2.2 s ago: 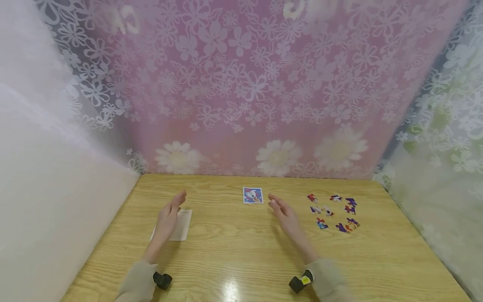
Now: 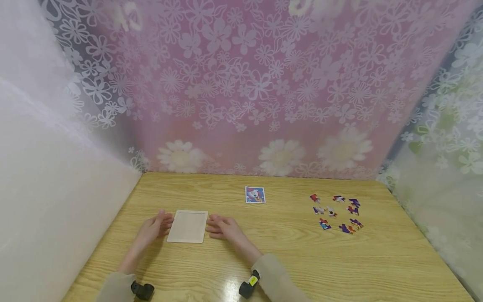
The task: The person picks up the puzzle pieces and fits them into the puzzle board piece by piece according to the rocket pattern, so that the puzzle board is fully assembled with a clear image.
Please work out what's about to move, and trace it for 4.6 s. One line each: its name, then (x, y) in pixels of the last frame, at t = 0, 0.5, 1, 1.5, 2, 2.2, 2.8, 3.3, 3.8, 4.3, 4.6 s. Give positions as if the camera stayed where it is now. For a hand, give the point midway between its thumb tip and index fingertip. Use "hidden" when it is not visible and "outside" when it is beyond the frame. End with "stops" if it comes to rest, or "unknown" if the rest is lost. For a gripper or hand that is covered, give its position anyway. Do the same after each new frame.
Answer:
square wooden puzzle board: (188, 226) (194, 226) (202, 225) (212, 224) (220, 225) (223, 225) (233, 224) (241, 224) (247, 225) (254, 225) (258, 224)
left hand: (174, 212) (180, 212) (188, 212) (198, 211) (206, 212) (209, 212) (219, 211) (226, 212) (233, 213) (240, 212) (243, 212)
right hand: (217, 216) (222, 216) (230, 215) (240, 215) (248, 214) (250, 214) (260, 214) (268, 214) (275, 214) (282, 214) (286, 213)

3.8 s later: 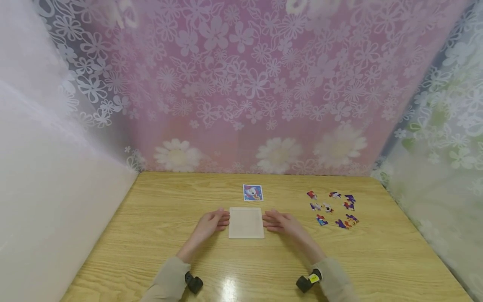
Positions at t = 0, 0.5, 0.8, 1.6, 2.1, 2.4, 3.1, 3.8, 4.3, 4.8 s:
square wooden puzzle board: (246, 222) (253, 222) (257, 222) stops
red corner puzzle piece: (312, 195) (312, 195) (312, 195) (312, 195) (312, 195) (312, 195) (312, 195) (312, 194) (308, 190) (296, 193)
left hand: (231, 211) (238, 210) (242, 210) (241, 209) (245, 213) (248, 223) (248, 227) stops
right hand: (274, 211) (280, 211) (284, 210) (292, 205) (301, 196) (311, 186) (313, 188) (314, 193) (311, 188) (300, 190)

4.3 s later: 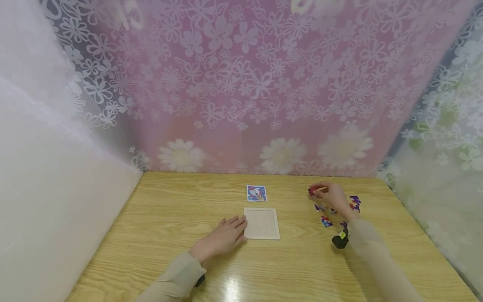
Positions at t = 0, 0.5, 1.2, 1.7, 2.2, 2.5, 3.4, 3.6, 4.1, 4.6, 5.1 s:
red corner puzzle piece: (312, 191) (300, 194) (282, 201) (262, 209) (253, 214) stops
right hand: (316, 189) (304, 190) (286, 199) (267, 206) (256, 212) (255, 214) (256, 207) (261, 201) (275, 195) (298, 189) (327, 183)

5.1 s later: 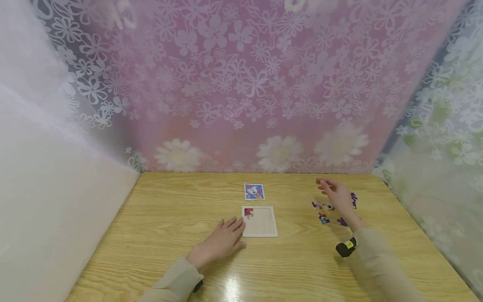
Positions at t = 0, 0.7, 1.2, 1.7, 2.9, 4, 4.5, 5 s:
white and purple puzzle piece: (337, 193) (337, 193) (336, 192) (335, 192) (310, 184) (269, 202) (259, 211) (257, 212)
right hand: (323, 180) (337, 182) (336, 190) (335, 192) (314, 181) (275, 199) (264, 207) (260, 209)

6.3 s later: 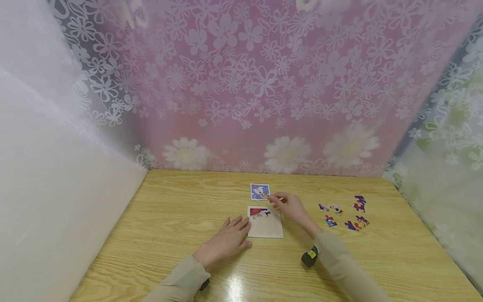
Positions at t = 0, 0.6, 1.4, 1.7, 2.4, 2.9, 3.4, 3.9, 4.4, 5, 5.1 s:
purple corner puzzle piece: (361, 199) (361, 199) (361, 199) (361, 199) (360, 198) (363, 197) (362, 194) (353, 193) (338, 193) (321, 191) (318, 192)
right hand: (273, 198) (301, 191) (354, 184) (361, 188) (363, 198) (364, 197) (365, 190) (357, 190) (342, 189) (325, 189) (322, 189)

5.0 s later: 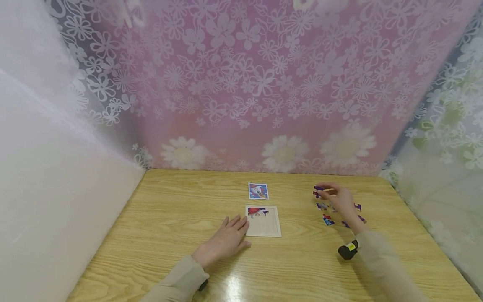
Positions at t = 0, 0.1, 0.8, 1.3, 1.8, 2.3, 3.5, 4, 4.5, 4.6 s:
purple corner puzzle piece: (318, 190) (315, 191) (291, 198) (276, 205) (272, 209) stops
right hand: (322, 188) (319, 188) (294, 196) (280, 204) (275, 208) (274, 210) (295, 194) (322, 194) (325, 203) (325, 204)

